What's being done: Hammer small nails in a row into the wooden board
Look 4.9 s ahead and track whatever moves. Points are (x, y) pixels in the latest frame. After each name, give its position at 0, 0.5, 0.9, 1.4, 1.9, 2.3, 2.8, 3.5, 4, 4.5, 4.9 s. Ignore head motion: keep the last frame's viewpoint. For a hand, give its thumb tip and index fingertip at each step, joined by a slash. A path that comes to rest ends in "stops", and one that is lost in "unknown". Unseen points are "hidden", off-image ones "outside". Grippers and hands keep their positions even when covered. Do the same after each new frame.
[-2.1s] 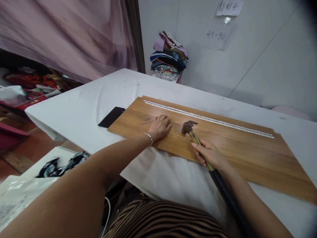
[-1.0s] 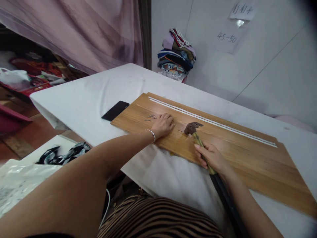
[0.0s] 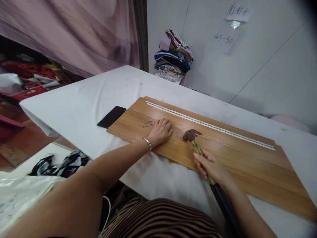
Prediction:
right hand: (192, 152)/(198, 161) (193, 153)/(198, 163) (193, 153)/(197, 159) (193, 152)/(196, 157) (192, 152)/(195, 158) (192, 151)/(196, 157) (192, 152)/(196, 158) (192, 152)/(195, 158) (191, 152)/(194, 156) (192, 152)/(196, 157) (192, 152)/(197, 158)

